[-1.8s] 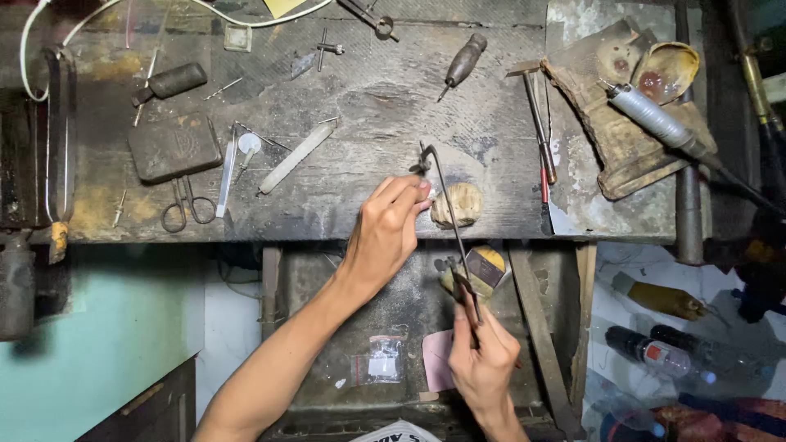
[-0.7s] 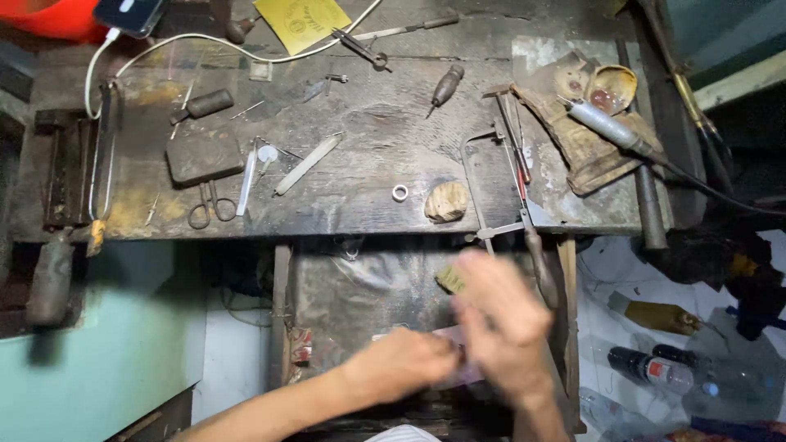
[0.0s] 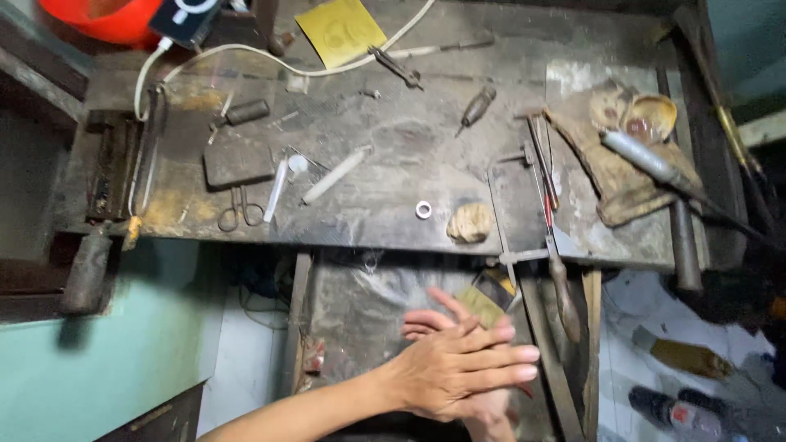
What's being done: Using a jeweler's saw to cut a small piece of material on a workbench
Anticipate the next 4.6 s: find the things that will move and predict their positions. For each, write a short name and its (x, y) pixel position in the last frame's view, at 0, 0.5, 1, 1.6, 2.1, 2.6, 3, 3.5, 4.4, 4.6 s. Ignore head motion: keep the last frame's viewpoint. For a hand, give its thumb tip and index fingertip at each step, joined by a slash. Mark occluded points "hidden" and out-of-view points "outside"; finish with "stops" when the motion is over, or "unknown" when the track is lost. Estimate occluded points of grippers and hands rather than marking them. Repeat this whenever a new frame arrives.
jeweler's saw: (526, 254) (526, 254) (526, 254) (529, 249) (488, 262) (486, 267) (552, 266) (554, 238) (497, 248) (492, 244)
white wax candle: (334, 176) (334, 176) (334, 176) (340, 170) (446, 278) (376, 209) (323, 147) (318, 152) stops
small silver ring: (424, 210) (424, 210) (424, 210) (424, 210) (424, 210) (424, 210) (424, 210) (429, 207) (452, 218) (451, 218)
left hand: (484, 401)/(529, 370) (440, 323)/(456, 296) (394, 279)/(392, 268) (322, 188)/(319, 176) (420, 297)/(437, 283) (359, 232)/(367, 209) (343, 176)/(336, 150) (432, 220)/(441, 194) (457, 222)/(454, 212) (451, 219)/(456, 212)
right hand: (518, 336)/(469, 286) (454, 343)/(461, 299) (467, 333)/(482, 310) (548, 280)/(564, 252) (472, 326)/(477, 305) (473, 339)/(482, 320) (518, 325)/(531, 309) (562, 292)/(581, 275) (472, 307)/(487, 283) (470, 300)/(479, 278)

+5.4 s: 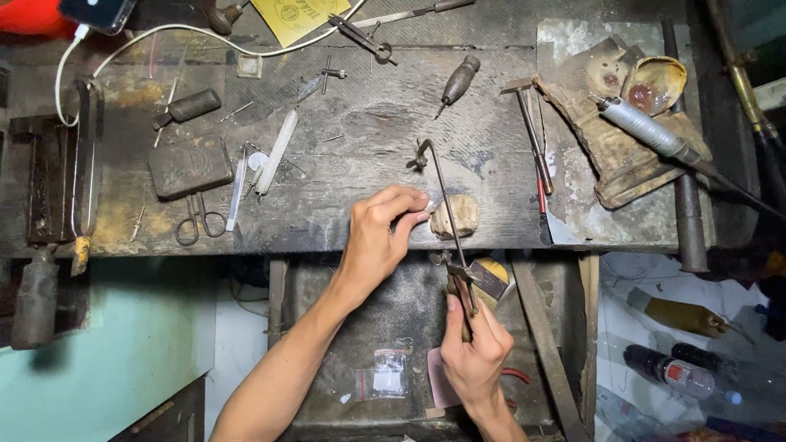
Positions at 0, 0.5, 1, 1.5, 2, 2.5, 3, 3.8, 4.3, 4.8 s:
jeweler's saw: (458, 243) (447, 241) (449, 248) (444, 221) (457, 229) (453, 230) (450, 226) (447, 220) (463, 246) (462, 235)
right hand: (452, 302)/(456, 285) (450, 301)/(454, 278) (455, 313)/(457, 284) (445, 284)/(444, 272) (455, 293)/(458, 267) (450, 291)/(453, 268) (451, 287)/(454, 264) (452, 286)/(452, 262) (467, 312)/(468, 285) (463, 300)/(466, 274)

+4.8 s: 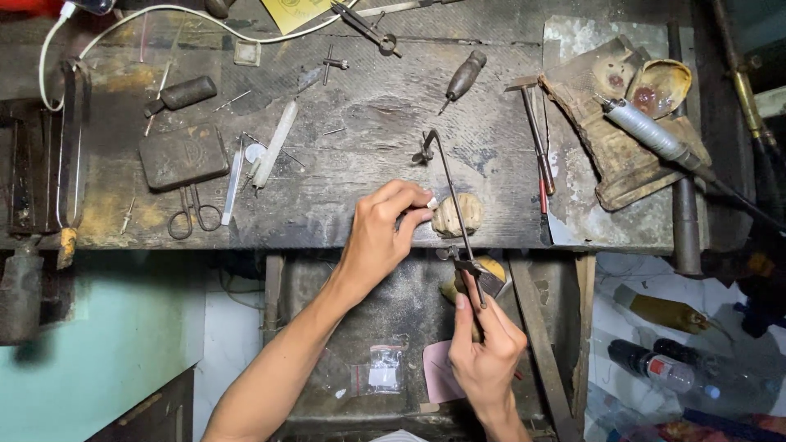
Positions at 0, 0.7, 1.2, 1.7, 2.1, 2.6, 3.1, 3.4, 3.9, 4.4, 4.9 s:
jeweler's saw: (464, 236) (456, 235) (452, 239) (441, 230) (443, 244) (463, 244) (466, 244) (463, 243) (459, 270) (463, 231) (462, 275)
right hand: (463, 301)/(467, 275) (454, 298)/(455, 277) (453, 303)/(456, 280) (448, 294)/(451, 266) (451, 314)/(458, 285) (458, 310)/(460, 288) (445, 305)/(454, 281) (437, 303)/(449, 278) (433, 330)/(447, 303) (438, 295)/(452, 267) (442, 337)/(452, 313)

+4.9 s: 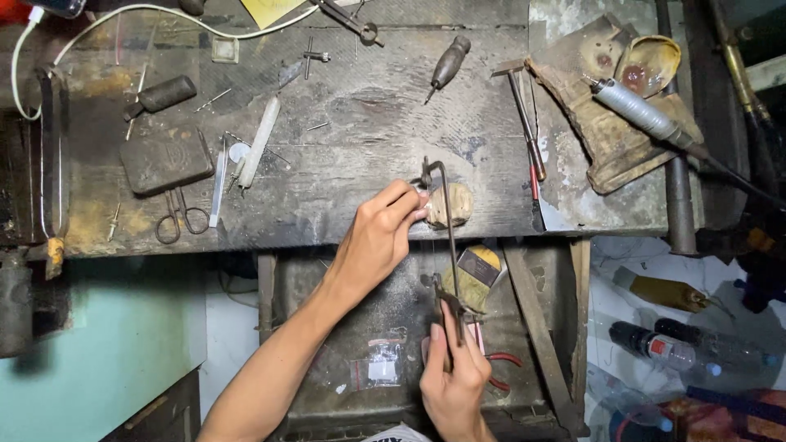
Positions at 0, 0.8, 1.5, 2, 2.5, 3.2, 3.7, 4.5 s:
jeweler's saw: (454, 268) (461, 249) (460, 258) (458, 225) (460, 265) (461, 256) (455, 227) (452, 260)
right hand: (437, 331)/(446, 305) (445, 320)/(452, 290) (451, 331)/(454, 300) (446, 294)/(452, 264) (452, 331)/(455, 303) (444, 327)/(455, 298) (440, 295)/(448, 266) (439, 321)/(446, 296)

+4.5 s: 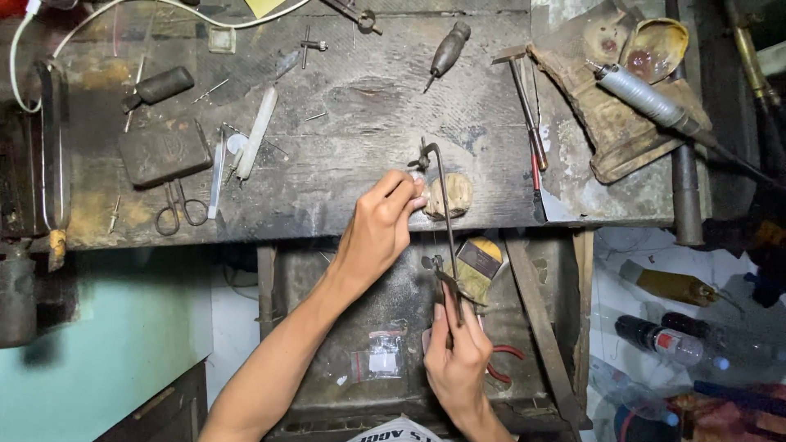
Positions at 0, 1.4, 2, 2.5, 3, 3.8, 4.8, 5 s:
jeweler's saw: (452, 250) (508, 234) (496, 232) (497, 233) (494, 233) (495, 233) (458, 226) (461, 218)
small silver ring: (424, 193) (406, 189) (408, 196) (409, 200) (409, 198) (410, 197) (419, 194) (419, 195)
left hand: (413, 195)/(415, 205) (412, 194)/(409, 182) (419, 198)/(413, 187) (420, 200)/(414, 191) (424, 205)/(415, 191) (422, 204)/(418, 188) (418, 196)/(419, 191) (420, 200)/(415, 196)
right hand: (439, 312)/(446, 287) (496, 280)/(502, 275) (490, 279)/(506, 258) (492, 281)/(508, 261) (492, 281)/(506, 262) (493, 282)/(508, 263) (450, 290)/(454, 270) (447, 283)/(455, 259)

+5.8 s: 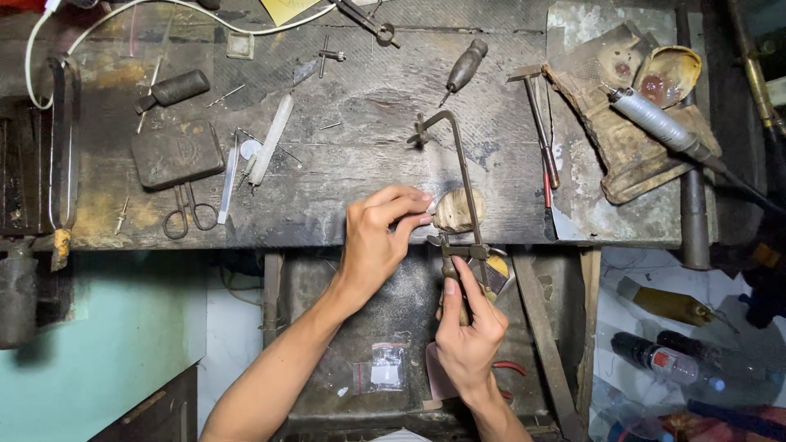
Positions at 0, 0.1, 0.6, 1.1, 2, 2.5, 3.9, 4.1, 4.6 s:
jeweler's saw: (474, 223) (474, 223) (469, 219) (462, 232) (454, 218) (465, 232) (454, 242) (472, 252) (458, 236)
right hand: (450, 285)/(457, 258) (450, 284)/(455, 259) (448, 283)/(454, 258) (448, 301)/(455, 273) (445, 281)/(448, 255) (455, 300)/(461, 274) (445, 306)/(449, 287) (459, 322)/(466, 301) (452, 299)/(457, 274)

